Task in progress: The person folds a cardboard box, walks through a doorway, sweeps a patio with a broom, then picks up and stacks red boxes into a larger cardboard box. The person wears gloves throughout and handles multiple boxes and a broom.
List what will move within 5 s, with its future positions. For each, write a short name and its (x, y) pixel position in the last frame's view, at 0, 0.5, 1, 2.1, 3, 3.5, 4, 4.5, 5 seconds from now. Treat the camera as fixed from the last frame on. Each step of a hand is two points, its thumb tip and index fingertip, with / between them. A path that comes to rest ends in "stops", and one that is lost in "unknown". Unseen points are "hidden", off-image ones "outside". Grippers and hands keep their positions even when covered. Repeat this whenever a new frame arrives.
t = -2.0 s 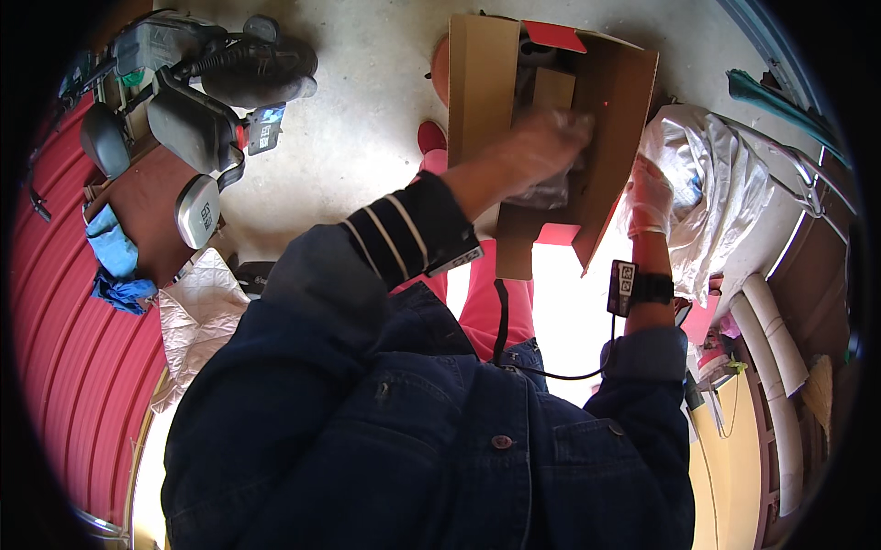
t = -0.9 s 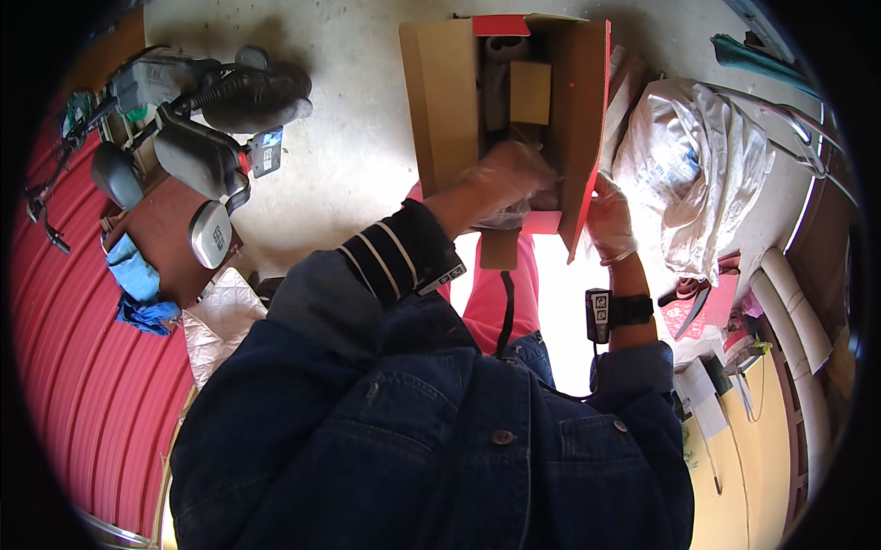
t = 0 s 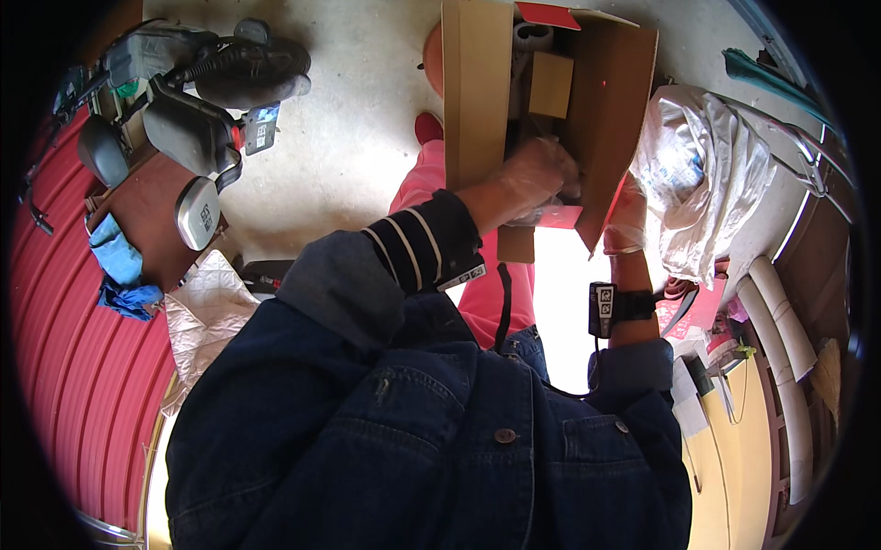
red cardboard box with brown interior: (545, 121) (544, 123) (540, 126) (584, 98) (552, 129) (552, 121) (552, 126) (551, 128) (544, 129)
left hand: (567, 177)/(575, 179) (577, 170)/(577, 177) (523, 102)/(554, 79) (547, 146)/(509, 117) (576, 164)/(590, 162) (588, 143)/(587, 138) (596, 145)/(586, 139) (588, 146)/(583, 139) (587, 150)/(579, 147)
right hand: (607, 179)/(600, 167) (612, 168)/(602, 161) (660, 196)/(653, 199) (568, 216)/(572, 211) (564, 177)/(572, 164) (560, 160)/(561, 148) (578, 176)/(588, 167) (565, 165)/(576, 156) (563, 184)/(569, 174)

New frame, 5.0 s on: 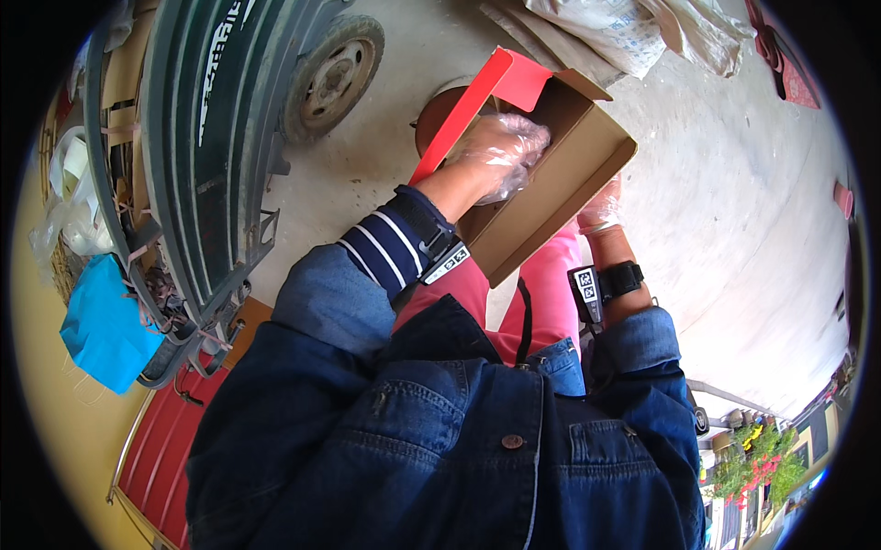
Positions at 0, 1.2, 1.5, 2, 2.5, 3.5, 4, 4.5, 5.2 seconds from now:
red cardboard box with brown interior: (520, 158) (521, 156) (506, 151) (507, 153) (489, 149) (483, 140) (485, 146) (500, 146) (534, 143)
left hand: (546, 134)/(544, 137) (526, 131)/(526, 134) (493, 205)/(491, 201) (508, 196)/(494, 209) (503, 199)/(498, 196) (512, 191)/(513, 193) (514, 188)/(514, 194) (518, 191)/(518, 194) (536, 188)/(535, 191)
right hand: (586, 159)/(582, 145) (617, 171)/(612, 162) (563, 202)/(552, 190) (538, 202)/(522, 198) (509, 211)/(508, 189) (523, 211)/(523, 207) (541, 189)/(539, 188) (551, 186)/(546, 183) (602, 194)/(574, 188)

